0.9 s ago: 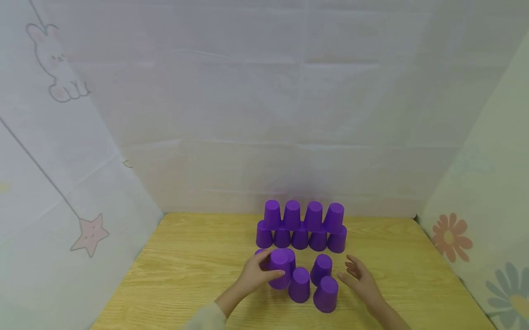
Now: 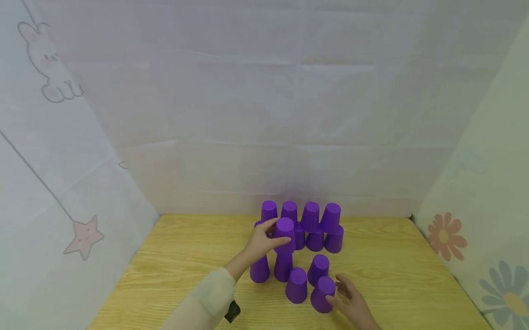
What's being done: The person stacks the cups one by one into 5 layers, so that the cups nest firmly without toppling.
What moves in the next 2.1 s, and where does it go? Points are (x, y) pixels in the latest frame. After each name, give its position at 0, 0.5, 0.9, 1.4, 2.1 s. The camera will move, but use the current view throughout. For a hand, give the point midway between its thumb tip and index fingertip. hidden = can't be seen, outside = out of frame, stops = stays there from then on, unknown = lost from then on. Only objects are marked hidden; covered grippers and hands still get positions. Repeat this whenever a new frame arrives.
purple plastic cup: (284, 237) (290, 219) (297, 209) (299, 199) (301, 195)
left hand: (280, 229) (287, 210) (293, 200) (295, 191) (297, 186)

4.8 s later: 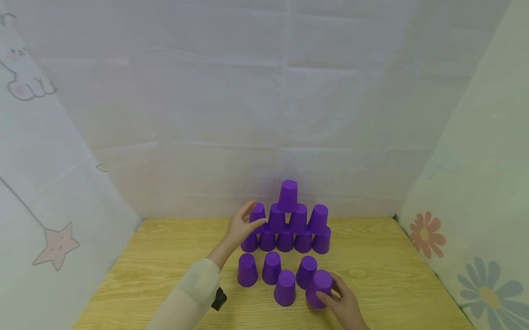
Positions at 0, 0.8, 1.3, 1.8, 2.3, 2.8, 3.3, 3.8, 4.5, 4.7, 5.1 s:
purple plastic cup: (319, 290) (321, 272) (323, 254) (323, 236) (320, 225) (318, 214) (319, 204) (316, 198) stops
left hand: (253, 210) (239, 239) (241, 255) (242, 260) (243, 263) (243, 264) (242, 265) (243, 265) (242, 266) (242, 264) (242, 260)
right hand: (312, 282) (314, 264) (317, 249) (317, 229) (315, 219) (312, 207) (313, 197) (311, 191) stops

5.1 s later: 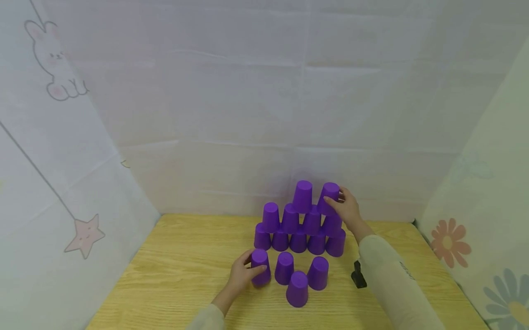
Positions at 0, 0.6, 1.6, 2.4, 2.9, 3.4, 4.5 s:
purple plastic cup: (260, 267) (264, 255) (264, 230) (269, 211) (273, 202) (276, 196) (281, 196)
left hand: (255, 258) (261, 246) (259, 220) (264, 200) (267, 192) (272, 186) (277, 186)
right hand: (323, 192) (326, 197) (327, 213) (317, 251) (307, 267) (300, 281) (292, 282)

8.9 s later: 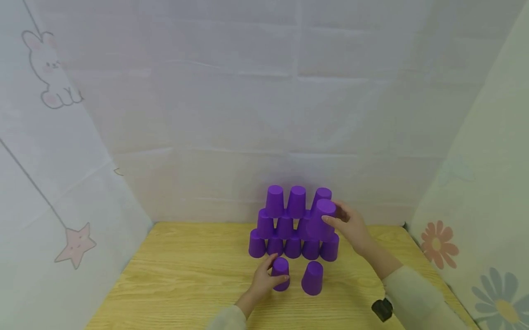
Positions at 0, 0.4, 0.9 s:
purple plastic cup: (322, 220) (320, 200) (319, 185)
right hand: (317, 210) (315, 191) (315, 175)

